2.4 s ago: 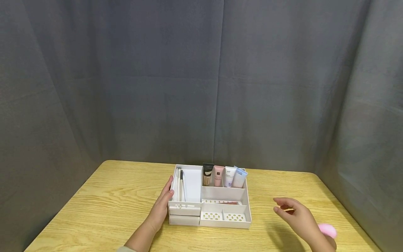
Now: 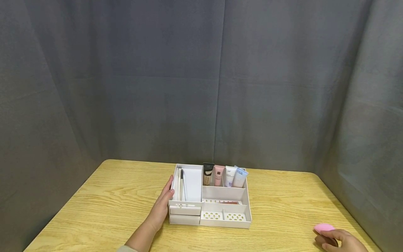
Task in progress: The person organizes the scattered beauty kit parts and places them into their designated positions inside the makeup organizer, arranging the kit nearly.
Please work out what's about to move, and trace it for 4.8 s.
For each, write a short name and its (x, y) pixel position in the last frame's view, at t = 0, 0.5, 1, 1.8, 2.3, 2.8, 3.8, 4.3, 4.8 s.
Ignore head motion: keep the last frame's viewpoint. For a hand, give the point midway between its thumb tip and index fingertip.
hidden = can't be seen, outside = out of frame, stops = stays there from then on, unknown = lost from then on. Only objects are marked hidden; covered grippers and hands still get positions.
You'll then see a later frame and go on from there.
brown makeup sponge: (326, 241) (326, 241) (312, 233) (291, 220) (261, 208) (241, 205) (215, 209) (211, 211) (210, 212)

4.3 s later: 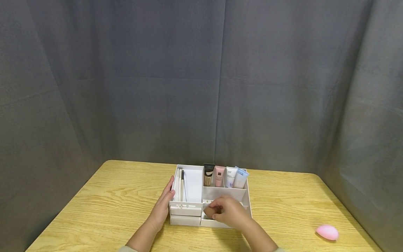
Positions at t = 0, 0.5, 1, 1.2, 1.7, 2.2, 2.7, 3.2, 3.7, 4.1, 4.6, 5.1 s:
right hand: (212, 208) (212, 209) (212, 209) (212, 208) (217, 202) (229, 200) (248, 201) (267, 203) (290, 208) (302, 211) (311, 216) (315, 221)

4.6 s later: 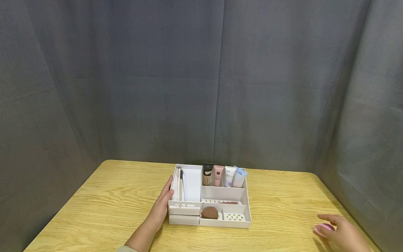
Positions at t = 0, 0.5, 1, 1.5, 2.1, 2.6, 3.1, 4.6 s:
pink makeup sponge: (326, 228) (326, 228) (325, 229) (320, 225) (298, 211) (276, 205) (254, 204) (233, 212)
right hand: (309, 215) (313, 220) (315, 222) (310, 217) (292, 207) (272, 200) (252, 200) (234, 209)

